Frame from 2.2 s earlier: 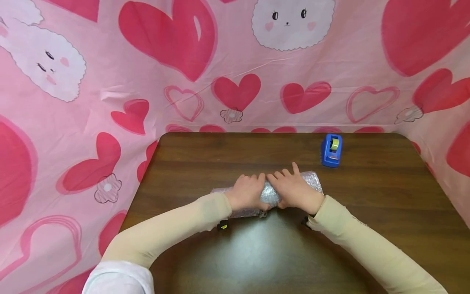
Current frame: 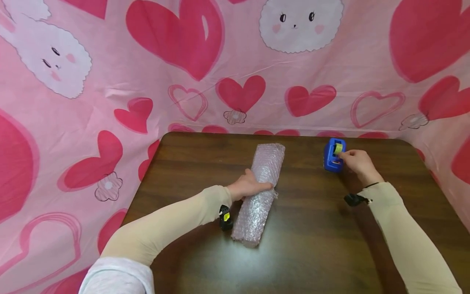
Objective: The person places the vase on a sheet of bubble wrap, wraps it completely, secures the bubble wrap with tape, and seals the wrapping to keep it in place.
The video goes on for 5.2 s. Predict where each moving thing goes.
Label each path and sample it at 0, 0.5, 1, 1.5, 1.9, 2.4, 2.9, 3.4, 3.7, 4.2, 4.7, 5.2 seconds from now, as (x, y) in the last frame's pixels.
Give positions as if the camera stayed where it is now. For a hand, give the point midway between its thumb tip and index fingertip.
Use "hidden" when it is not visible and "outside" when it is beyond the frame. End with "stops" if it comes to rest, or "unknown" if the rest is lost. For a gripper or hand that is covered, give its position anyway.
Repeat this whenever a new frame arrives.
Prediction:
piece of clear tape: (338, 154) (337, 159) (335, 164) (336, 165) (335, 169) (335, 168) (335, 168) (333, 174) (333, 173) (332, 178) (329, 174) (313, 168)
right hand: (344, 157) (341, 160) (341, 165) (342, 169) (340, 167) (339, 166) (344, 164) (337, 170) (336, 171) (334, 176) (332, 172) (314, 170)

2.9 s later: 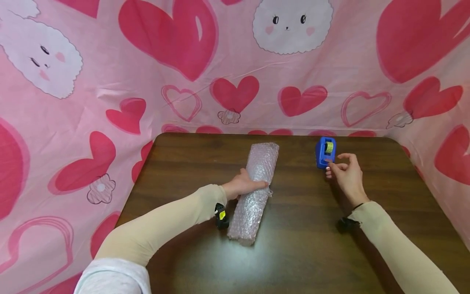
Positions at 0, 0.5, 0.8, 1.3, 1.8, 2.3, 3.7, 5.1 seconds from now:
piece of clear tape: (328, 166) (326, 171) (325, 171) (324, 175) (322, 171) (306, 166) (266, 175) (269, 187)
right hand: (336, 161) (329, 168) (328, 168) (327, 174) (325, 169) (308, 168) (266, 173) (270, 187)

